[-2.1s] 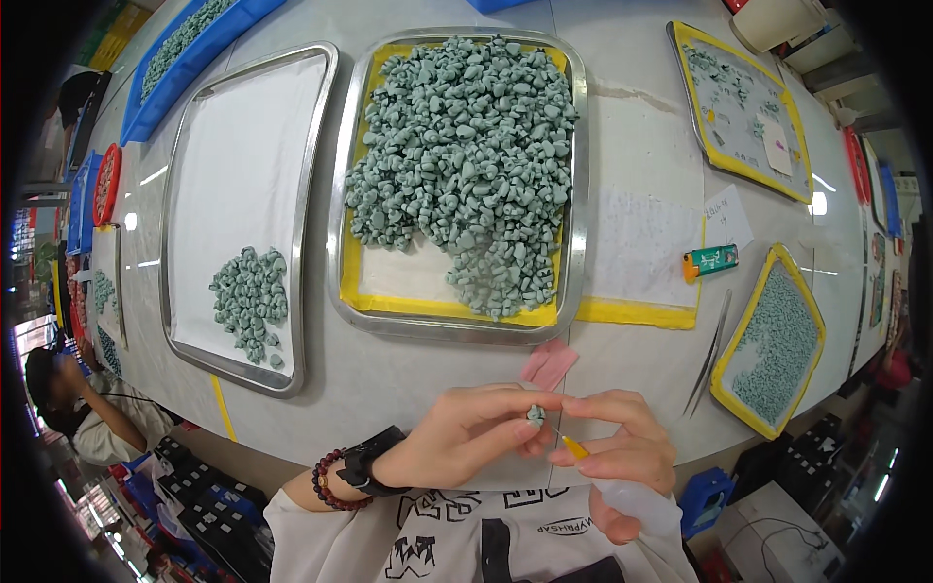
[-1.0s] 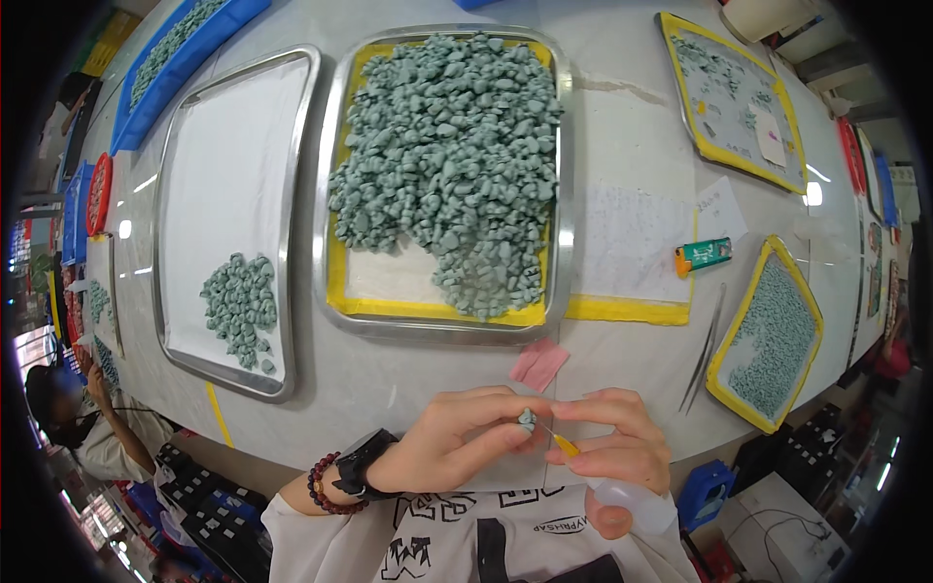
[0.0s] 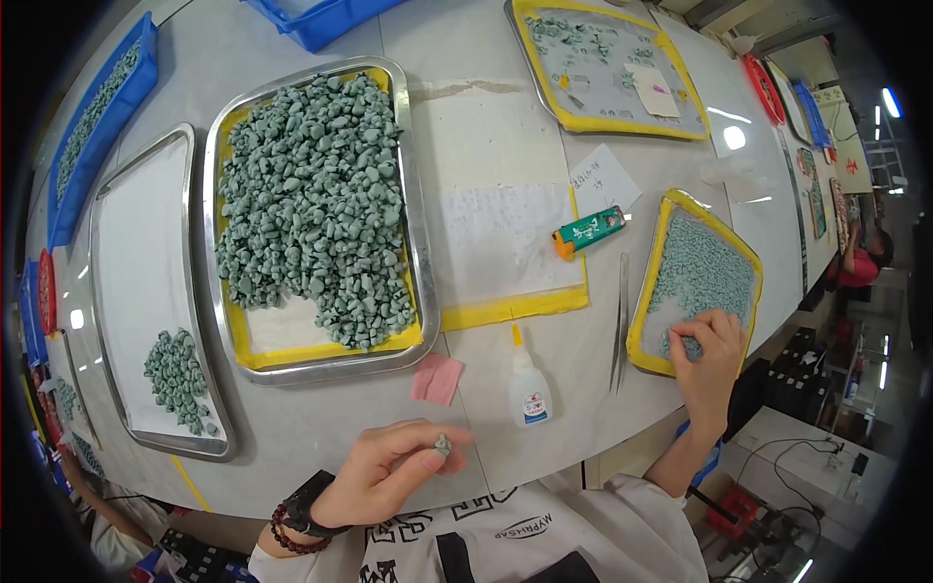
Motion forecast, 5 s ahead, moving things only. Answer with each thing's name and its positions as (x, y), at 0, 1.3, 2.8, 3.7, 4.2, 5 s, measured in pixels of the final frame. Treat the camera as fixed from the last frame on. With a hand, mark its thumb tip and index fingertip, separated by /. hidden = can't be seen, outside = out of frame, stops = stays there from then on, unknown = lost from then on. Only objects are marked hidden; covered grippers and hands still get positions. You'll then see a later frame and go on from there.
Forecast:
small gray-green figurine: (442, 445) (455, 468) (448, 458) (459, 469) (454, 486) (448, 475)
left hand: (433, 454)/(463, 438) (448, 480)/(470, 440) (442, 466)/(469, 445) (446, 474)/(478, 458) (445, 495)/(461, 478) (438, 484)/(448, 458)
right hand: (680, 340)/(685, 335) (463, 494)/(476, 472) (466, 461)/(466, 458) (461, 478)/(459, 458) (458, 495)/(458, 472) (467, 477)/(464, 470)

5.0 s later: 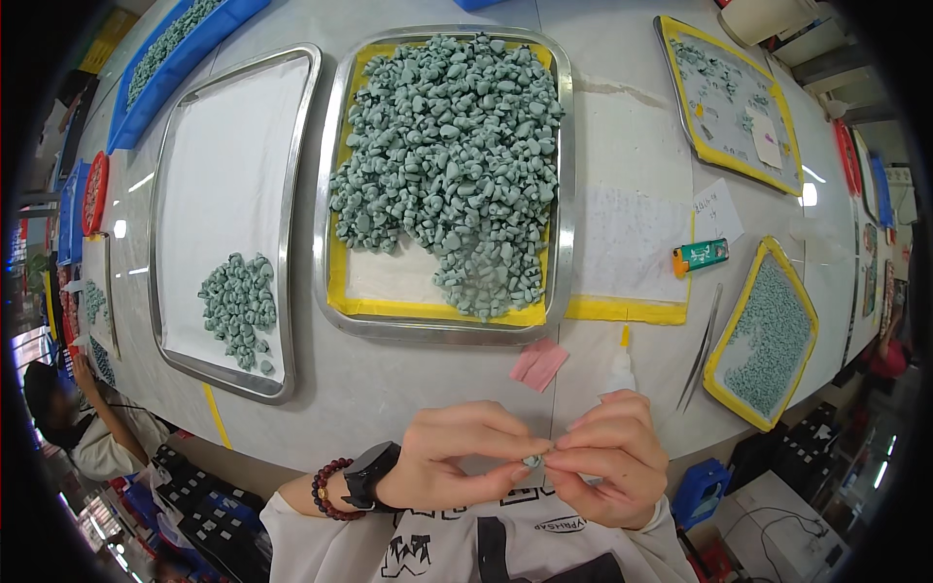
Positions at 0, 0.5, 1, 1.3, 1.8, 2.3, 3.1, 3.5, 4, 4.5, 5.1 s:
white glue bottle with yellow nozzle: (621, 375) (621, 375) (621, 375) (628, 420) (666, 472) (664, 471) (624, 500) (618, 486) (621, 488) (631, 409) (620, 379)
small gray-green figurine: (532, 461) (524, 441) (524, 445) hidden hidden hidden hidden hidden hidden hidden hidden
small gray-green figurine: hidden hidden hidden hidden hidden hidden (524, 418) (525, 418) (525, 422) (501, 417) (512, 419)
left hand: (516, 469)/(540, 445) (517, 453)/(533, 428) (505, 452)/(532, 441) (253, 334)/(239, 304) (393, 255)/(384, 245) (394, 262)/(391, 249) (511, 435)/(525, 406) (508, 433)/(526, 399) (508, 435)/(527, 403) (494, 427)/(502, 403) (497, 429)/(510, 403)
right hand: (546, 466)/(554, 458) (539, 455)/(551, 449) (592, 433)/(633, 383) (583, 439)/(623, 392) (612, 472)/(659, 431) (620, 470)/(663, 417) (635, 537)/(582, 460) (622, 522)/(571, 453) (623, 516)/(576, 455) (609, 396)/(619, 381) (733, 358)/(740, 352)

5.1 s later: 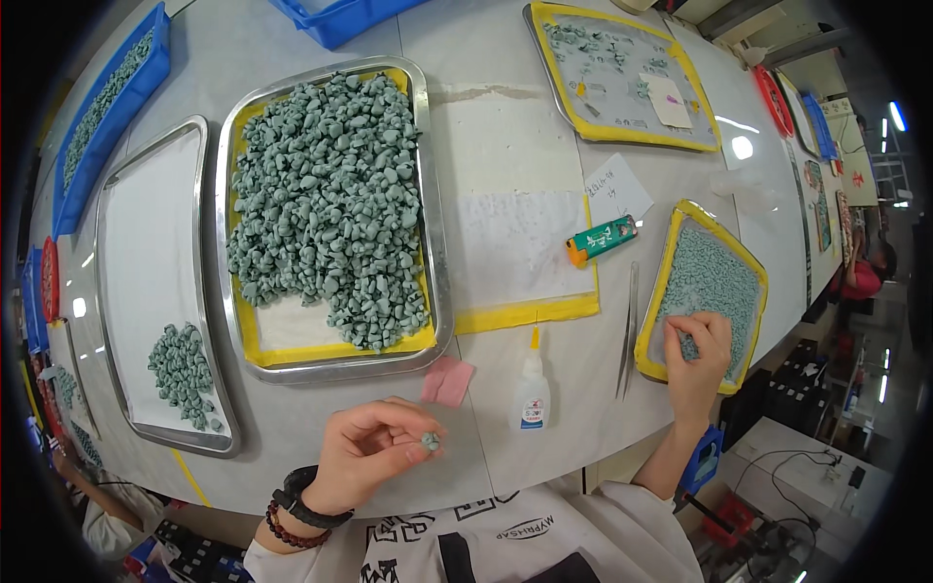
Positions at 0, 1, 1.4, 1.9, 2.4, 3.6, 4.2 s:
white glue bottle with yellow nozzle: (532, 394) (532, 394) (532, 394) (532, 394) (532, 394) (532, 394) (545, 422)
small gray-green figurine: (430, 440) (453, 457) (457, 473) (455, 469) hidden (447, 465) hidden
left hand: (418, 452)/(424, 425) (444, 465)/(456, 441) (444, 481)/(467, 459) (441, 472)/(461, 451) (438, 478)/(460, 467) (434, 474)/(444, 449) (223, 365)/(213, 349)
right hand: (672, 331)/(678, 324) (555, 445)/(562, 444) (475, 459)/(473, 456) (456, 476)/(473, 461) (466, 478)/(482, 463) (490, 471)/(500, 448) (515, 442)/(537, 392)

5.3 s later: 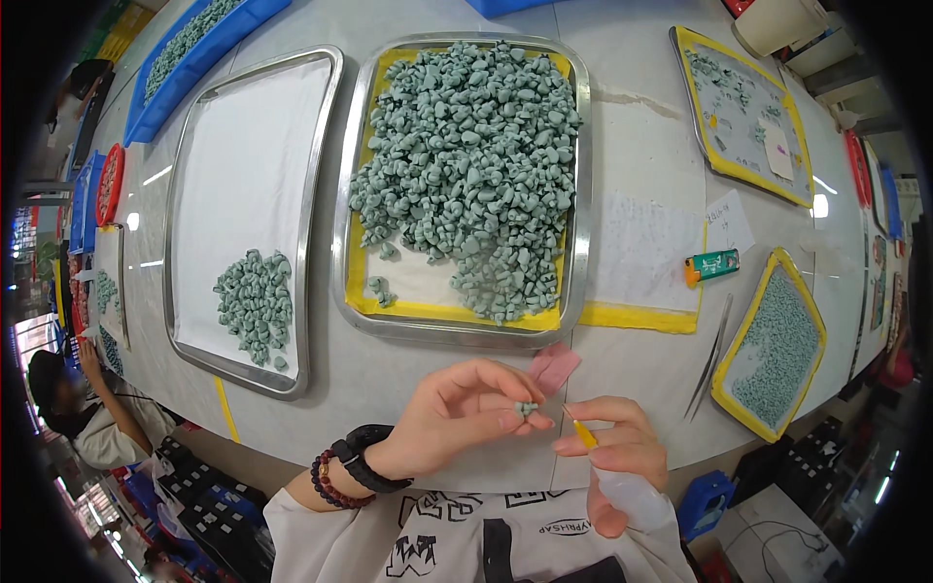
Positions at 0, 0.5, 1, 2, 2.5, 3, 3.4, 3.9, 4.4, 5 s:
white glue bottle with yellow nozzle: (627, 490) (623, 487) (614, 482) (618, 485) (632, 401) (636, 377) stops
small gray-green figurine: (525, 410) (524, 407) (527, 413) (527, 418) (502, 415) (515, 420) (525, 430) (542, 437) (540, 437) (544, 449)
left hand: (511, 417)/(527, 401) (513, 424)/(527, 396) (516, 429)/(533, 393) (515, 433)/(530, 399) (497, 429)/(502, 397) (506, 434)/(518, 404) (518, 442)/(527, 418) (526, 450)/(551, 422) (526, 452)/(545, 422) (521, 454)/(547, 436)
right hand: (613, 535)/(593, 450) (619, 538)/(592, 449) (615, 520)/(571, 444) (613, 512)/(577, 449) (625, 387)/(631, 370) (754, 369)/(761, 360) (754, 364)/(759, 358) (577, 443)/(579, 439) unknown

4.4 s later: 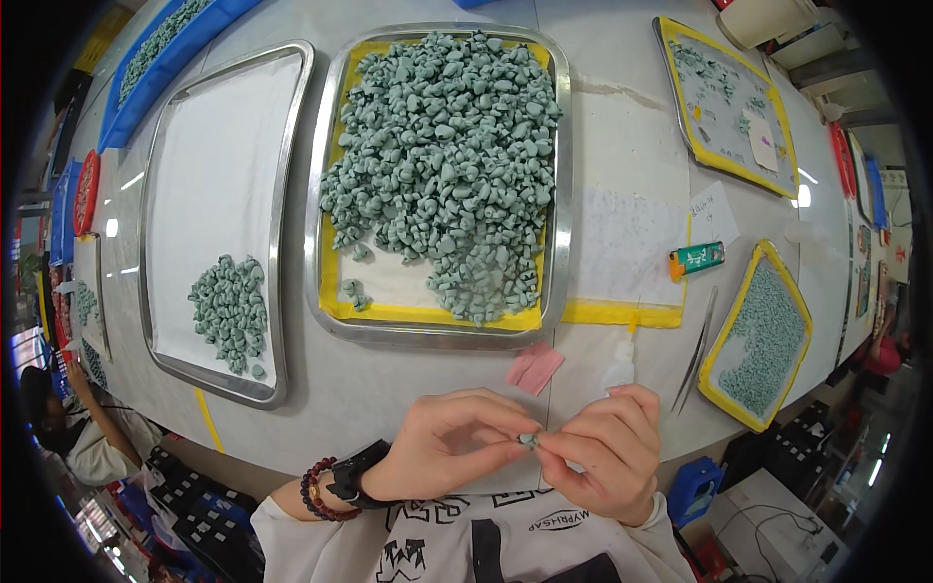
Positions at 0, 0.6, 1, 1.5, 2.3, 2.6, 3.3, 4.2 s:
white glue bottle with yellow nozzle: (621, 369) (621, 369) (621, 369) (621, 369) (621, 369) (613, 408) (619, 505) (613, 491)
small gray-green figurine: (526, 439) (531, 451) (529, 459) (526, 448) hidden hidden hidden hidden
small gray-green figurine: (360, 302) (360, 302) (360, 302) (360, 302) (360, 302) (413, 346) (535, 435) (518, 427)
left hand: (512, 454)/(531, 424) (508, 456)/(534, 438) (511, 464)/(537, 446) (509, 459)/(527, 439) (294, 362)/(293, 340) (346, 310)/(353, 294) (517, 441)/(535, 420) (515, 444)/(523, 409)

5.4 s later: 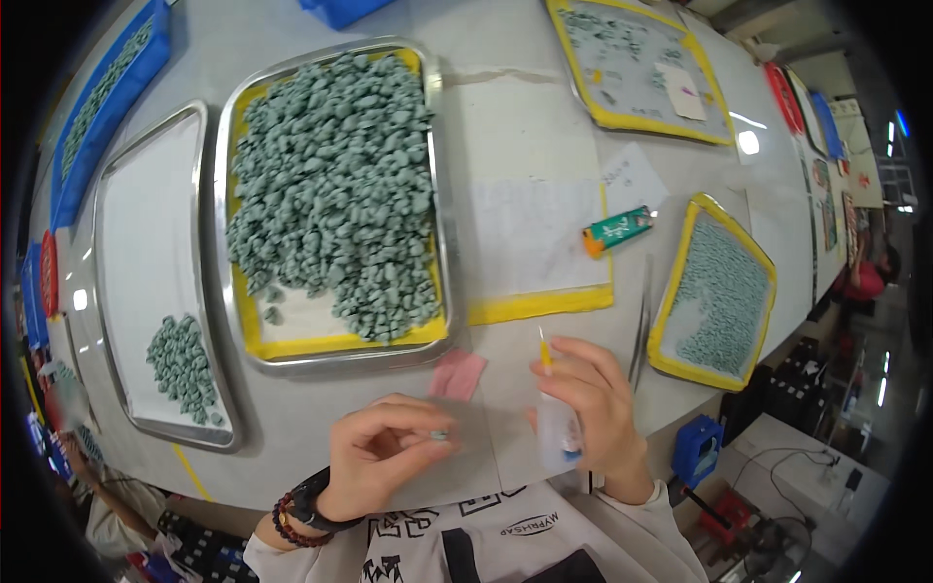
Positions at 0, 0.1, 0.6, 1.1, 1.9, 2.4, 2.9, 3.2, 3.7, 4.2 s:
white glue bottle with yellow nozzle: (557, 426) (546, 403) (544, 374) stops
small gray-green figurine: (439, 436) (442, 436) (451, 435) (456, 439) (464, 439) (465, 439) (456, 433) (463, 446) (467, 445) (460, 440)
left hand: (445, 456)/(445, 421) (444, 453)/(447, 420) (445, 453)/(460, 420) (453, 455)/(463, 424) (458, 453)/(469, 424) (452, 451)/(466, 422) (447, 447)/(460, 423) (450, 457)/(462, 434) (448, 453)/(462, 435) (438, 444)/(458, 426)
right hand: (548, 419)/(552, 392) (549, 384)/(545, 368) (718, 324)/(722, 317) (716, 320)/(719, 316) (618, 416)/(629, 412) (489, 445)/(482, 446) (489, 442)/(480, 443) (486, 446)/(486, 438) (483, 449)/(483, 446) (474, 439)/(479, 435)

